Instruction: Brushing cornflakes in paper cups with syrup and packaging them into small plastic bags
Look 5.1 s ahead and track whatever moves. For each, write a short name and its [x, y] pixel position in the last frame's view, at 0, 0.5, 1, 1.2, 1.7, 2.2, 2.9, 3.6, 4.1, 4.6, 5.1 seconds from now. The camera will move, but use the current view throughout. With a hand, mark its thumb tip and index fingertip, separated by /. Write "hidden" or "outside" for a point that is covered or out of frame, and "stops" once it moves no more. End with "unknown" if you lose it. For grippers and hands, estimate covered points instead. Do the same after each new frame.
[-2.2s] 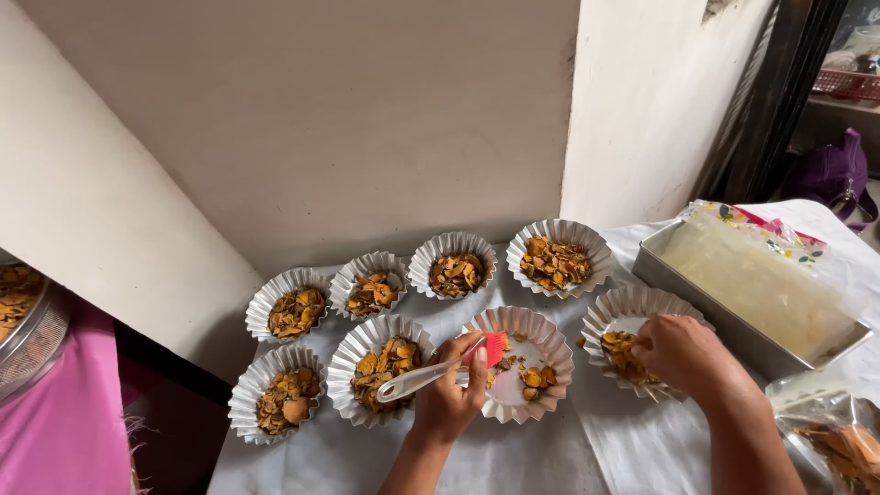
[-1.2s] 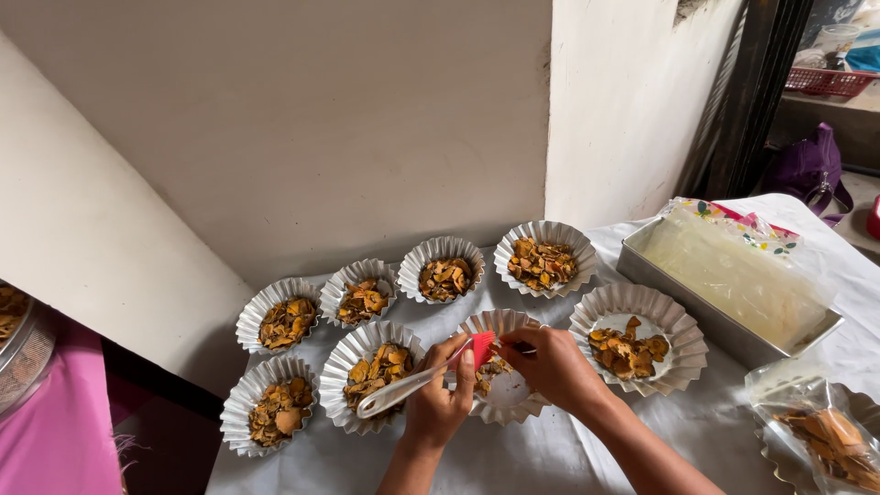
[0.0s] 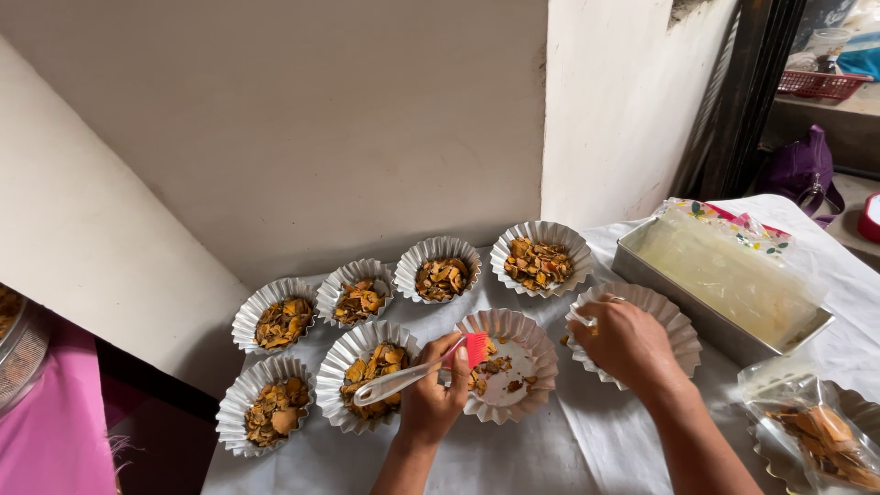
red silicone brush with clear handle: [422, 370] [403, 379] [411, 376] [417, 377] [418, 376] [419, 364] [419, 371] [422, 368] [432, 374] [420, 375] [423, 375]
left hand: [462, 355]/[459, 336] [441, 349]/[434, 327] [451, 349]/[445, 331] [458, 354]/[454, 335] [458, 353]/[456, 335] [464, 355]/[466, 337] [462, 352]/[459, 331] [466, 359]/[471, 343] [473, 359]/[473, 339] [463, 352]/[459, 332] [465, 355]/[460, 333]
right hand: [572, 324]/[578, 313] [489, 367]/[475, 341] [511, 367]/[514, 357] [526, 370]/[517, 353] [500, 365]/[501, 359] [503, 332]/[492, 343] [539, 363]/[543, 334] [516, 357]/[512, 356] [607, 339]/[597, 331] [514, 397]/[520, 371] [504, 364]/[515, 368]

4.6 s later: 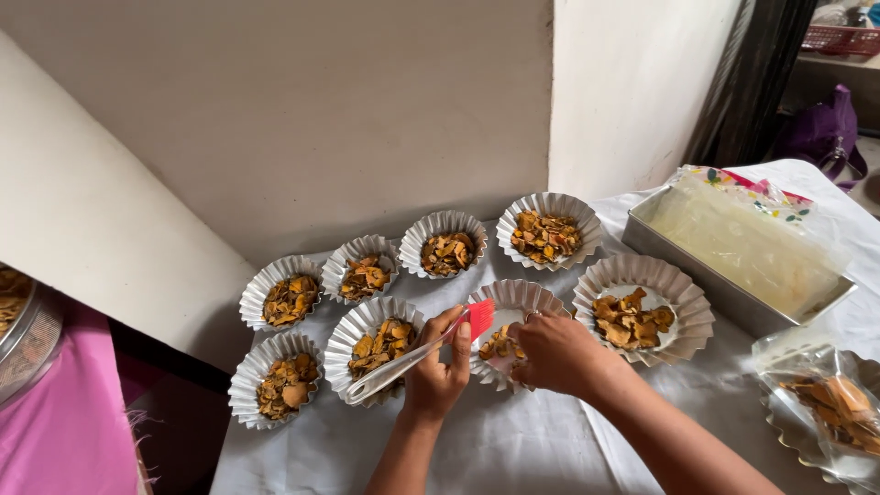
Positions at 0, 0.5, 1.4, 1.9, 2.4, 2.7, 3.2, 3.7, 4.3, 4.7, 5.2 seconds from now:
red silicone brush with clear handle: [421, 353] [424, 353] [435, 352] [442, 342] [485, 361] [452, 354] [420, 351] [427, 358] [426, 355] [470, 363] [482, 347]
pinch of golden-brown flakes: hidden hidden [524, 304] [621, 306] [602, 307] hidden hidden hidden hidden hidden hidden
left hand: [464, 330]/[460, 309] [466, 332]/[461, 310] [476, 337]/[472, 319] [462, 329]/[462, 320] [528, 358]/[526, 333] [498, 344]/[496, 321] [462, 325]/[453, 306] [470, 336]/[469, 317] [468, 329]/[463, 310] [519, 347]/[513, 328] [518, 346]/[518, 334]
right hand: [516, 373]/[523, 347] [506, 340]/[518, 343] [523, 315]/[513, 312] [608, 302]/[599, 292] [589, 304]/[579, 294] [556, 312]/[547, 302] [529, 344]/[526, 354] [511, 319]/[503, 308] [534, 297]/[528, 287] [624, 288]/[635, 299] [548, 306]/[535, 309]

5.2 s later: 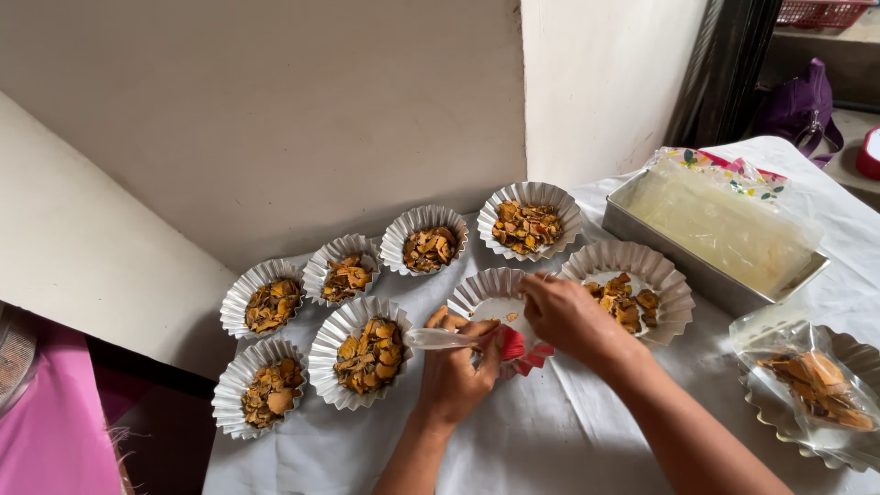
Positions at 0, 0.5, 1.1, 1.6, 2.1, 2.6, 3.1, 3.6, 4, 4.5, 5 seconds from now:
red silicone brush with clear handle: [467, 341] [419, 336] [408, 332] [407, 333] [404, 335] [406, 345] [401, 335] [409, 331] [405, 329] stops
pinch of golden-brown flakes: hidden hidden hidden hidden [503, 321] [487, 289] [539, 274] hidden hidden hidden hidden
left hand: [503, 338]/[502, 326] [449, 315]/[443, 302] [436, 312]/[430, 298] [439, 308]/[431, 297] [440, 308]/[433, 298] [447, 325]/[446, 310] [441, 316]/[438, 302] [451, 311]/[445, 298] [443, 306]/[437, 293] stops
right hand: [532, 296]/[520, 299] [505, 315]/[482, 307] [462, 354]/[470, 323] [493, 336]/[488, 335] [498, 335]/[493, 325] [498, 301]/[487, 294] [544, 288]/[534, 274] [617, 279]/[611, 277] [489, 330]/[477, 320] [492, 329]/[485, 318] [493, 350]/[499, 342]

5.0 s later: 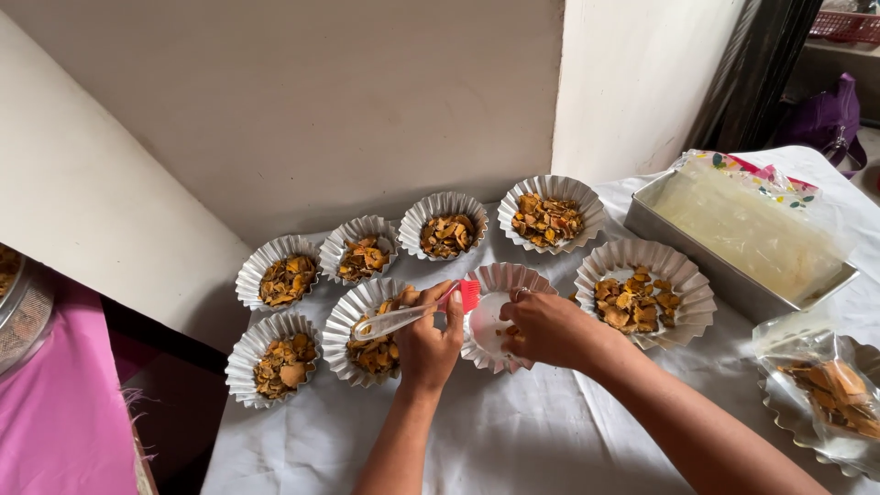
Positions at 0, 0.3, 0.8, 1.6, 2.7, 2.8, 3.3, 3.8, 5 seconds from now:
red silicone brush with clear handle: [418, 312] [418, 312] [419, 314] [469, 324] [447, 319] [446, 319] [446, 317] [444, 322] [458, 324]
left hand: [455, 291]/[451, 279] [454, 291]/[448, 280] [459, 292]/[455, 281] [509, 328]/[505, 317] [489, 311]/[483, 299] [488, 311]/[482, 299] [487, 309]/[482, 297] [489, 312]/[486, 301] [493, 333]/[492, 322]
right hand: [506, 340]/[512, 333] [509, 341]/[512, 337] [503, 325]/[505, 323] [610, 264]/[614, 264] [566, 304]/[562, 295] [570, 309]/[564, 300] [563, 293]/[552, 291] [534, 313]/[520, 287] [595, 276]/[597, 258]

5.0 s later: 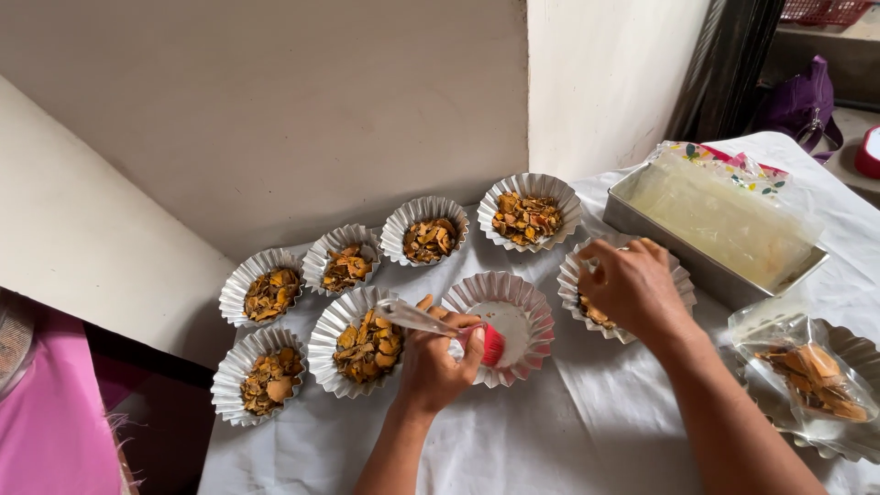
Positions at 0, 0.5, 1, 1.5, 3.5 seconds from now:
red silicone brush with clear handle: [443, 329] [411, 329] [433, 322] [409, 322] [377, 324]
left hand: [478, 335]/[477, 324] [443, 305]/[436, 294] [464, 310]/[460, 301] [445, 303]/[438, 292] [404, 325]/[418, 305]
right hand: [577, 272]/[578, 254] [507, 321]/[496, 299] [502, 338]/[487, 312] [498, 335]/[495, 334] [859, 222]/[847, 211]

